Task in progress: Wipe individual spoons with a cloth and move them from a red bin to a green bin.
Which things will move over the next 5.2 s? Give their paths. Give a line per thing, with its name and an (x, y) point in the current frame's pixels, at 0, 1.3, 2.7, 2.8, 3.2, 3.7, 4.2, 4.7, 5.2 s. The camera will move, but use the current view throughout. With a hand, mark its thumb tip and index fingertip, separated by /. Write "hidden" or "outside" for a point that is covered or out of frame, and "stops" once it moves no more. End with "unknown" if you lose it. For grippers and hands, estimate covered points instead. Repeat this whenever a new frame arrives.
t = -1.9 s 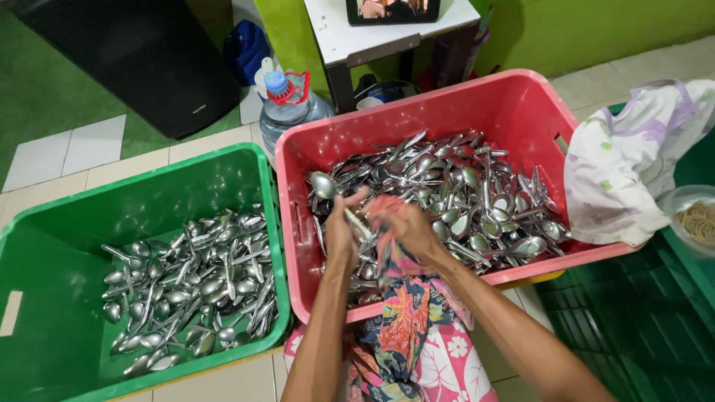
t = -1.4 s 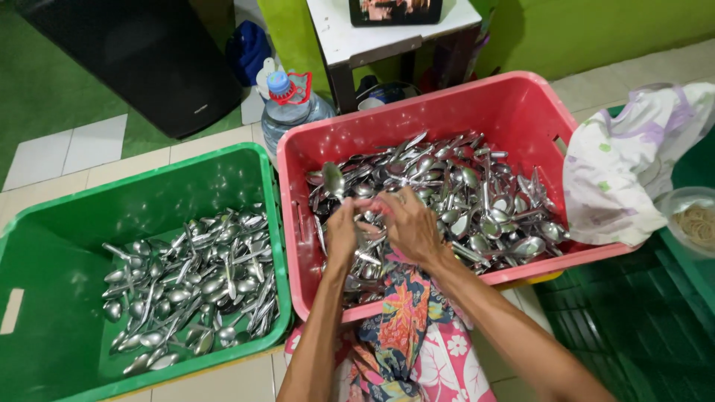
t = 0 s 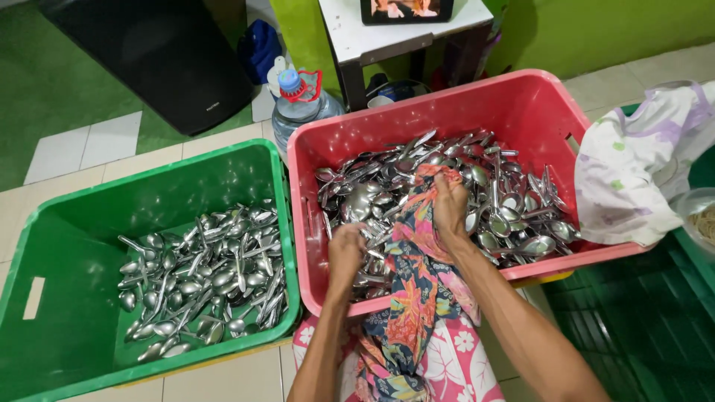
dark floral cloth: (413, 285) (412, 288) (410, 297) (409, 303) (408, 296) (409, 301) (410, 284) (406, 278) (409, 291)
small bunch of steel spoons: hidden hidden (367, 214) (372, 216) (386, 217) (382, 220) (383, 204) hidden hidden
left hand: (352, 233)/(365, 229) (380, 238)/(379, 236) (368, 220)/(378, 222) (373, 222)/(382, 225) (386, 226)/(392, 235) (381, 228)/(384, 236) (379, 218)/(391, 226) (378, 223)/(390, 226) (392, 243)/(398, 252)
right hand: (438, 179)/(432, 196) (423, 184)/(429, 211) (413, 185)/(407, 187) (386, 201)/(388, 197) (407, 196)/(408, 183) (398, 216)/(397, 205) (399, 191)/(398, 206) (395, 188)/(404, 165) (408, 191)/(413, 201)

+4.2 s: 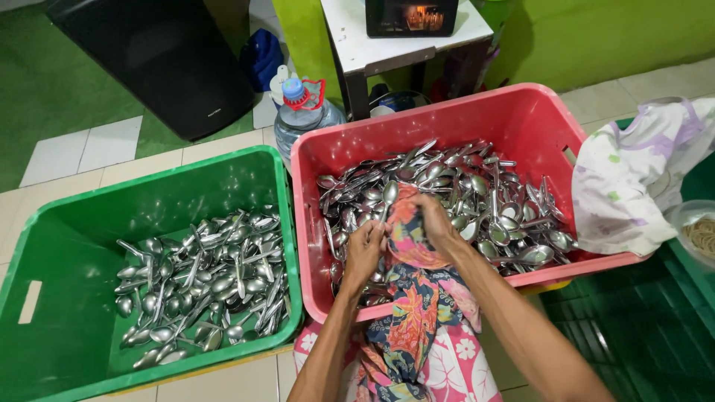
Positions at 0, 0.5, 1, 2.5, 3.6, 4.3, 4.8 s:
dark floral cloth: (411, 293) (407, 286) (410, 300) (414, 292) (409, 309) (410, 301) (411, 295)
small bunch of steel spoons: (385, 212) hidden hidden hidden hidden (382, 235) (379, 232)
left hand: (382, 226)/(393, 234) (380, 232)/(392, 235) (393, 251)/(399, 260) (397, 254)/(391, 265) (359, 248)/(357, 250) (370, 233)/(379, 248) (389, 232)/(390, 251)
right hand: (401, 200)/(399, 215) (398, 197)/(405, 175) (409, 200)/(415, 210) (417, 191)/(417, 198) (387, 245)/(391, 239) (391, 202)/(392, 187) (383, 207)/(392, 218)

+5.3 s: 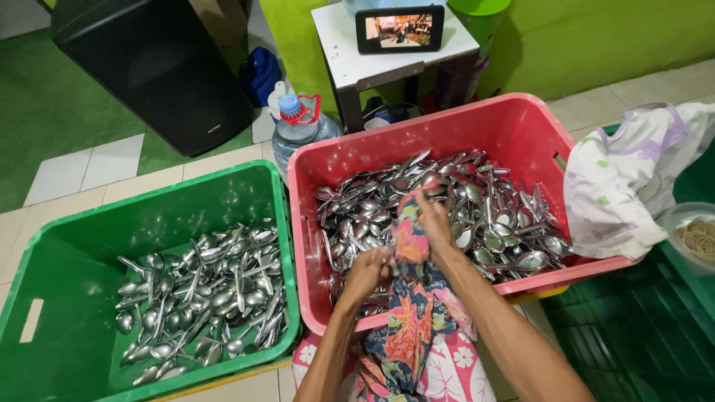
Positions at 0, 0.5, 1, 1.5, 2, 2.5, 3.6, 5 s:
dark floral cloth: (409, 301) (408, 310) (408, 320) (410, 325) (410, 321) stops
small bunch of steel spoons: (372, 238) (370, 236) (349, 236) (352, 227) (360, 223) (376, 238) (379, 240) (338, 233)
left hand: (386, 249)/(394, 267) (355, 243)/(368, 243) (356, 242)/(366, 245) (364, 234)/(372, 242) (353, 239)/(365, 237) (372, 243)/(381, 247) (368, 244)/(375, 244) (317, 231)/(322, 222)
right hand: (413, 191)/(407, 209) (393, 211)/(402, 203) (377, 236)/(368, 220) (375, 255)/(377, 239) (390, 220)/(388, 211) (394, 220)/(396, 216) (384, 219)/(379, 215) (370, 237)/(381, 252)

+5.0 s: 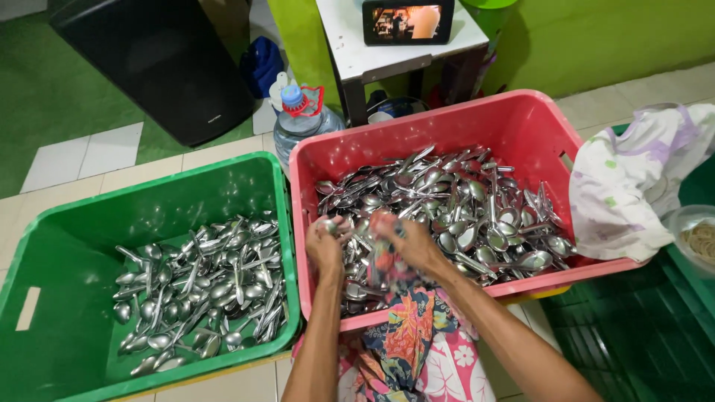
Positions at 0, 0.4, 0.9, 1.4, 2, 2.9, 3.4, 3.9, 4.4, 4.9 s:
dark floral cloth: (407, 317) (410, 318) (404, 328) (408, 327) (406, 309) (410, 303) (408, 306) (407, 328) (408, 313) (406, 323)
small bunch of steel spoons: (340, 229) (345, 226) (337, 221) (365, 220) hidden hidden hidden hidden hidden hidden
small bunch of steel spoons: hidden hidden hidden hidden hidden hidden (332, 225) (376, 219) (381, 230) (363, 230)
left hand: (319, 226)/(324, 217) (331, 220)/(334, 212) (316, 215)/(328, 207) (359, 209)/(372, 224) (210, 180)/(220, 172) (371, 274)/(367, 273) (336, 233)/(326, 222) (371, 235)/(377, 227) (370, 241)/(378, 238) (353, 228)/(360, 229)
right hand: (373, 234)/(384, 249) (397, 205)/(401, 198) (382, 250)/(368, 233) (376, 235)/(376, 231) (412, 206)/(411, 204) (421, 199)/(422, 197) (419, 202)/(419, 195) (383, 237)/(376, 224) (423, 198)/(428, 189) (390, 246)/(390, 233)

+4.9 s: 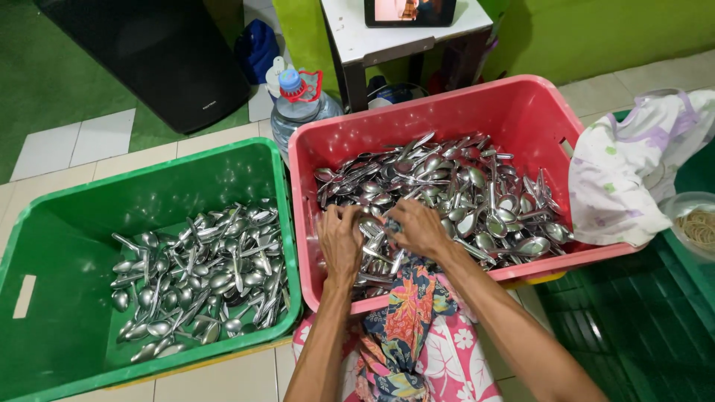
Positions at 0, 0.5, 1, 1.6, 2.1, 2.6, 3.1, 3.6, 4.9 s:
dark floral cloth: (407, 308) (408, 307) (411, 289) (409, 307) (409, 296) stops
small bunch of steel spoons: (364, 217) (378, 195) (364, 207) (382, 224) (367, 216) (389, 211) (393, 221) (391, 211) (370, 218)
left hand: (354, 214)/(362, 215) (390, 217)/(388, 216) (358, 223)/(372, 227) (383, 234)/(389, 245) (366, 223)/(374, 225) (378, 222)/(388, 230) (388, 232)/(391, 238) (391, 225)/(379, 203) (371, 221)/(378, 223)
right hand: (391, 232)/(391, 220) (388, 221)/(389, 222) (410, 188)/(417, 180) (397, 213)/(395, 200) (403, 187)/(399, 178) (418, 180)/(414, 174) (407, 188)/(403, 185) (409, 198)/(409, 193) (402, 202)/(401, 190)

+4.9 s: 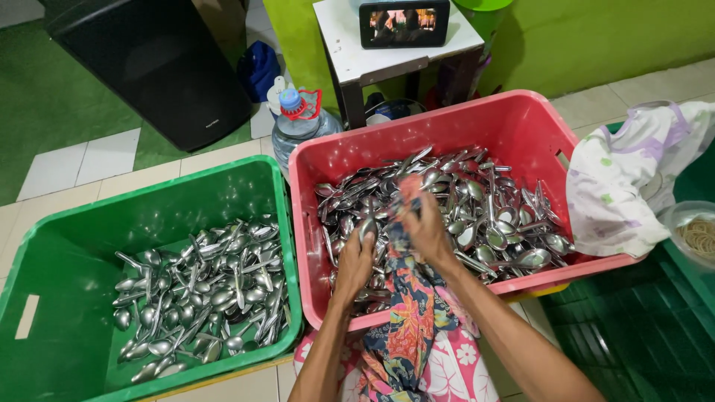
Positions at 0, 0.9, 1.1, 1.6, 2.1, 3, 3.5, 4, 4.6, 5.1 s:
dark floral cloth: (409, 306) (406, 313) (408, 312) (407, 314) (408, 322) (407, 313) (403, 309) (404, 316) (401, 311) (399, 305)
small bunch of steel spoons: (368, 231) (382, 235) (370, 236) (365, 226) (359, 229) (375, 224) (371, 208) (362, 211) (355, 223) (349, 232)
left hand: (369, 234)/(376, 236) (381, 234)/(387, 233) (377, 246)/(374, 234) (357, 247)/(361, 236) (355, 242)/(366, 236) (362, 249)/(375, 233) (363, 222)/(360, 199) (366, 218)/(370, 211) (340, 215)/(359, 211) (338, 225)/(350, 224)
right hand: (399, 215)/(398, 203) (401, 222)/(391, 206) (400, 226)/(389, 207) (403, 217)/(402, 200) (381, 218)/(370, 207) (404, 218)/(397, 206) (382, 210)/(369, 205) (364, 243)/(368, 249) (366, 247)/(353, 226) (392, 227)/(382, 231)

